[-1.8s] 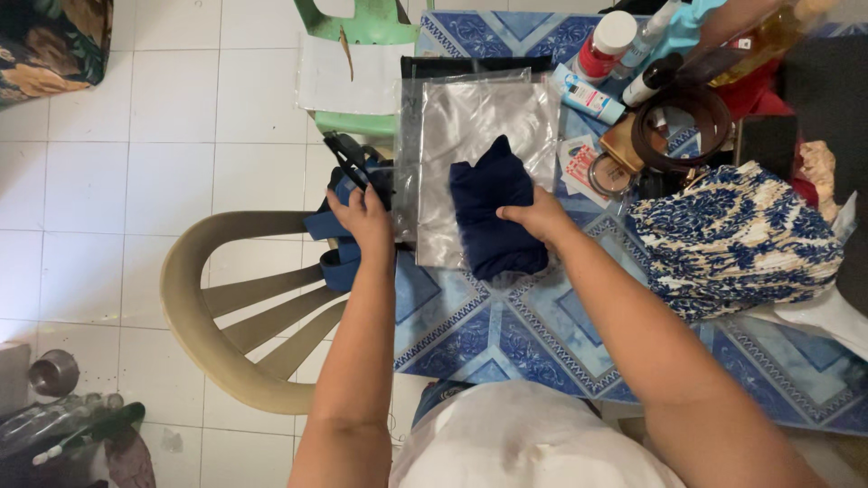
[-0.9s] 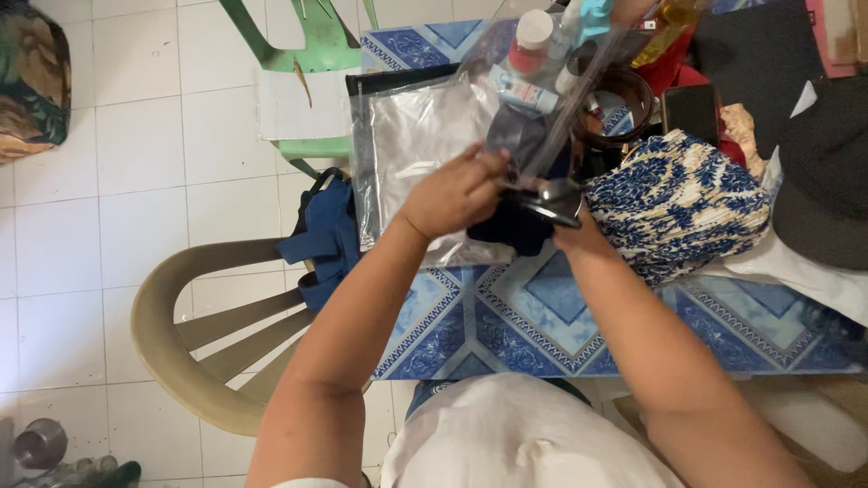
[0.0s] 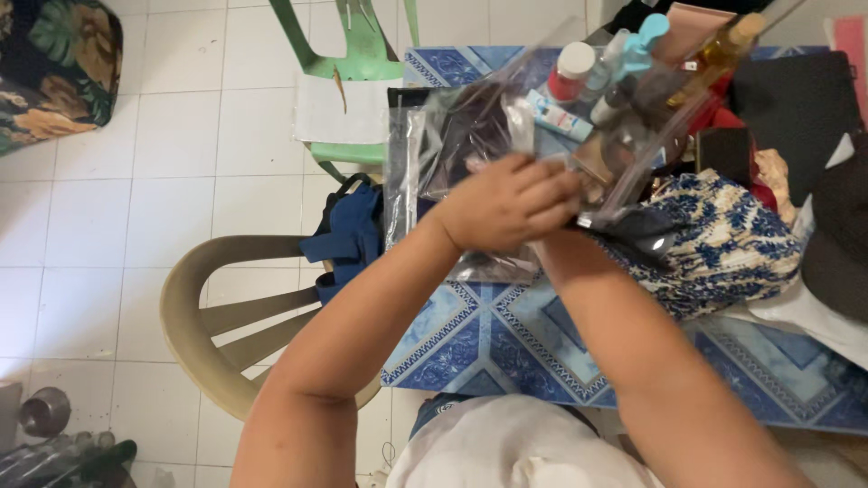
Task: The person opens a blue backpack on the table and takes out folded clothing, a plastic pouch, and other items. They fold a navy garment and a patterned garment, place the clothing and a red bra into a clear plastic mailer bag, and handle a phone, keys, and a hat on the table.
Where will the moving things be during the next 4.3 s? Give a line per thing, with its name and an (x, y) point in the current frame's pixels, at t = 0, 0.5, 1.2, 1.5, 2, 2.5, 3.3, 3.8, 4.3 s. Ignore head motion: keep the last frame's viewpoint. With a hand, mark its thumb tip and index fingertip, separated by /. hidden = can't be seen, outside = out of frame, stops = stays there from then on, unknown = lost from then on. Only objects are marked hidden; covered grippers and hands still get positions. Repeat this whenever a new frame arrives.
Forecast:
folded navy garment: (475, 149) (559, 302) (538, 230) (545, 219) (543, 214) (547, 204) (574, 273) (561, 276) (566, 275)
clear plastic bag: (590, 136) (462, 165) (480, 216) (472, 205) (471, 178) stops
black sunglasses: (631, 237) (516, 292) (560, 378) (492, 263) (501, 170) (501, 170) (501, 170) (592, 152) (627, 120)
left hand: (543, 217)/(568, 198) (479, 274)/(494, 263) (526, 355)/(539, 343) (463, 266)/(471, 247) (406, 203)/(375, 185) (363, 132)/(338, 129) (484, 186)/(499, 164) (563, 164)/(565, 148) (583, 170)/(595, 152)
right hand: (490, 161)/(491, 153) (559, 292)/(553, 278) (546, 233)/(548, 211) (551, 218)/(558, 202) (549, 213)/(559, 198) (561, 204)/(553, 198) (578, 276)/(590, 247) (568, 274)/(599, 243) (569, 273)/(596, 237)

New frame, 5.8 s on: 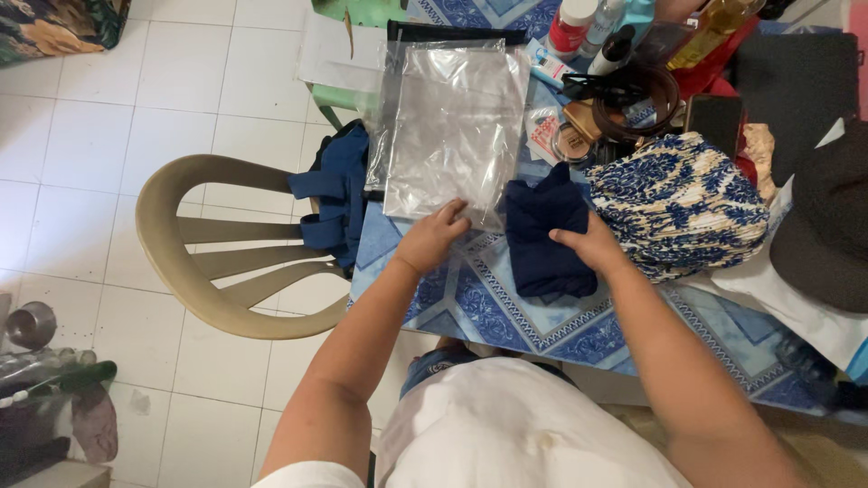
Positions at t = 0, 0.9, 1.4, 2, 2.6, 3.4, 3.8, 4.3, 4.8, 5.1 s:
folded navy garment: (548, 235) (516, 275) (523, 200) (517, 175) (487, 183) (452, 163) (455, 154) (434, 133) (444, 102) (444, 98)
clear plastic bag: (450, 136) (532, 174) (519, 203) (499, 180) (457, 169) (411, 153) (417, 153) (414, 144) (440, 141) (442, 139)
left hand: (451, 233)/(463, 223) (442, 244)/(468, 193) (476, 296)/(500, 244) (466, 246)/(464, 222) (455, 171)/(434, 125) (460, 200)/(447, 142) (474, 298)/(505, 269) (453, 258)/(476, 248) (416, 247)/(432, 213) (442, 188)/(398, 145)
right hand: (552, 234)/(558, 206) (507, 260)/(502, 202) (531, 185)/(530, 193) (522, 181)/(542, 170) (500, 191)/(529, 180) (497, 213)/(505, 174) (497, 240)/(476, 215) (480, 208)/(454, 192) (489, 174)/(489, 145) (457, 204)/(438, 179)

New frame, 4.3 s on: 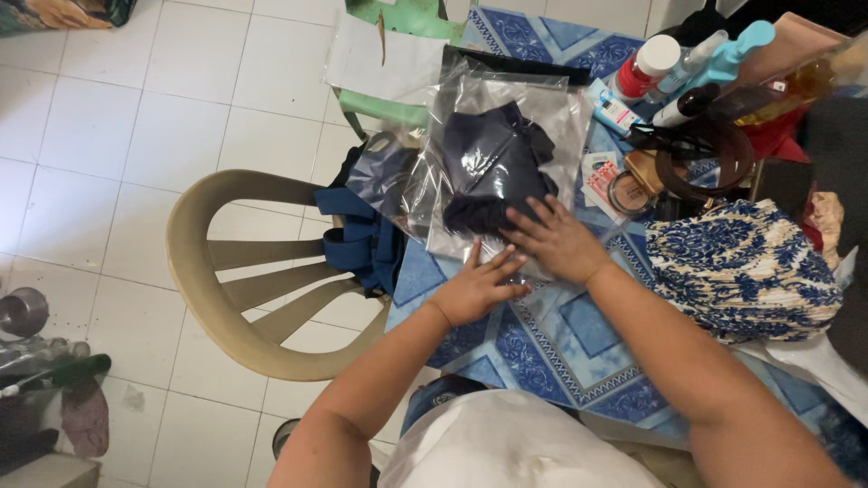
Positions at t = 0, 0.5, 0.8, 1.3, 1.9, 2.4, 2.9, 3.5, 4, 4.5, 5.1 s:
folded navy garment: (495, 169) (510, 139) (511, 135) (514, 114) (509, 110) (526, 104) (529, 98) (527, 90) (548, 86) stops
blue and cream patterned shorts: (740, 271) (740, 271) (740, 271) (740, 271) (740, 271) (740, 271) (740, 271) (740, 271) (740, 271) (755, 272) (785, 221)
clear plastic bag: (468, 176) (496, 175) (493, 168) (488, 155) (483, 147) (499, 149) (519, 162) (508, 162) (556, 138) (594, 159) (594, 159)
left hand: (501, 300)/(527, 293) (471, 291)/(494, 259) (497, 227)/(455, 178) (502, 246)/(468, 190) (527, 240)/(545, 197) (520, 276)/(545, 237) (497, 219)/(454, 192) (458, 244)/(445, 211) (504, 208)/(507, 154) (687, 275)/(675, 254) (710, 282)/(713, 227)
right hand: (531, 249)/(505, 230) (546, 216)/(549, 186) (509, 244)/(492, 216) (497, 190)/(502, 154) (502, 204)/(498, 168) (497, 154)/(506, 121) (510, 156)/(510, 125) (512, 146)/(520, 115) (586, 259)/(575, 228) (818, 301)/(867, 302) outside

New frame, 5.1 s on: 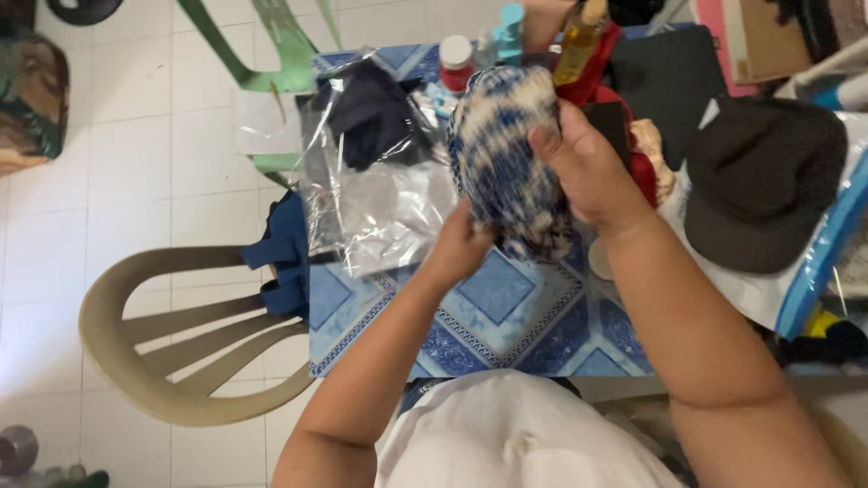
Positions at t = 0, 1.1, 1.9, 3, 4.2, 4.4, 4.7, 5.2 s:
blue and cream patterned shorts: (509, 160) (420, 226) (476, 193) (485, 205) (504, 204) (534, 209) (500, 214) (516, 189)
left hand: (498, 228)/(491, 182) (380, 279)/(383, 250) (333, 149)/(334, 146) (395, 191)/(381, 164) (479, 180)/(446, 105) (497, 230)/(504, 195) (473, 178)/(476, 156) (456, 234)/(477, 197)
right hand: (537, 127)/(525, 90) (474, 250)/(473, 213) (601, 123)/(609, 112) (612, 157)/(630, 144) (555, 143)/(563, 96) (613, 128)/(595, 95) (549, 264)/(534, 149) (548, 152)/(548, 114)

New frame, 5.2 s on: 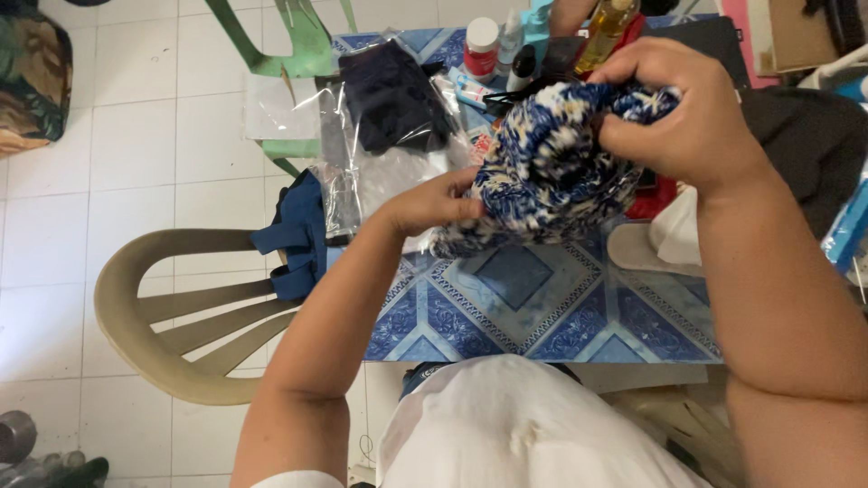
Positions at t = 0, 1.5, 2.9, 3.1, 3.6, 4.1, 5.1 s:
blue and cream patterned shorts: (556, 165) (414, 212) (370, 208) (375, 203) (476, 191) (500, 209) (525, 233)
clear plastic bag: (393, 149) (393, 149) (393, 149) (393, 149) (382, 164) (396, 165) (406, 169)
left hand: (488, 213)/(506, 178) (414, 248)/(419, 238) (371, 232)/(393, 231) (355, 223)/(370, 213) (404, 271)/(402, 252) (408, 274)/(415, 266) (432, 211)/(426, 207)
right hand: (600, 122)/(603, 83) (478, 278)/(465, 259) (393, 249)/(372, 201) (394, 253)/(388, 189) (494, 201)/(490, 196) (523, 223)/(506, 207) (539, 215)/(518, 199)

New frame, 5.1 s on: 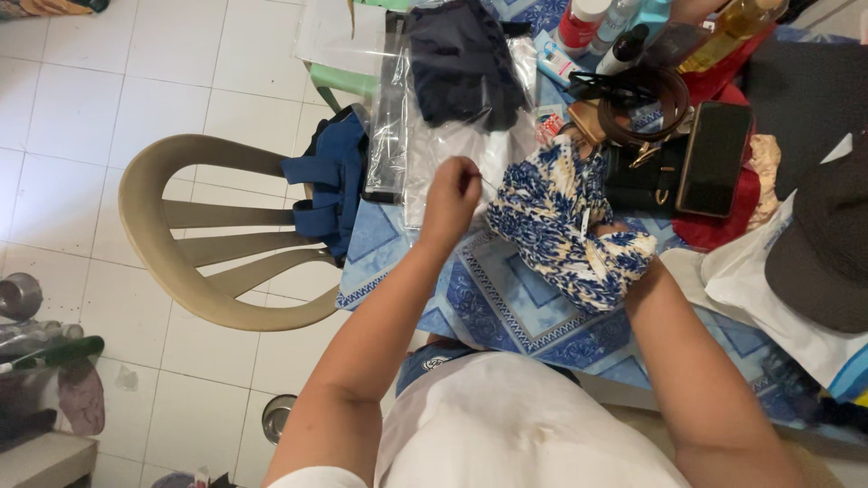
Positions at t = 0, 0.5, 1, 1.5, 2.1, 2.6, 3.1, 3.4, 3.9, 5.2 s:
blue and cream patterned shorts: (567, 224) (576, 253) (577, 230) (506, 234) (417, 151) (379, 103) (387, 118) (381, 109) (397, 110) (412, 108)
clear plastic bag: (458, 125) (463, 128) (460, 124) (449, 124) (403, 120) (381, 102) (415, 128) (422, 128) (441, 130) (458, 113)
left hand: (477, 176)/(472, 171) (530, 173)/(559, 192) (445, 233)/(474, 205) (430, 227)/(471, 174) (427, 227)/(470, 186) (371, 184)/(361, 178) (408, 206)/(399, 191) (403, 212)/(406, 193) (379, 155)/(364, 155) (399, 197)/(413, 182)
right hand: (589, 209)/(569, 186) (590, 214)/(570, 193) (593, 201)/(571, 182) (508, 218)/(492, 211) (420, 162)/(421, 145) (370, 113)/(374, 90) (399, 122)/(402, 116) (388, 118)/(388, 100) (425, 146)/(419, 126) (567, 129)/(566, 122)

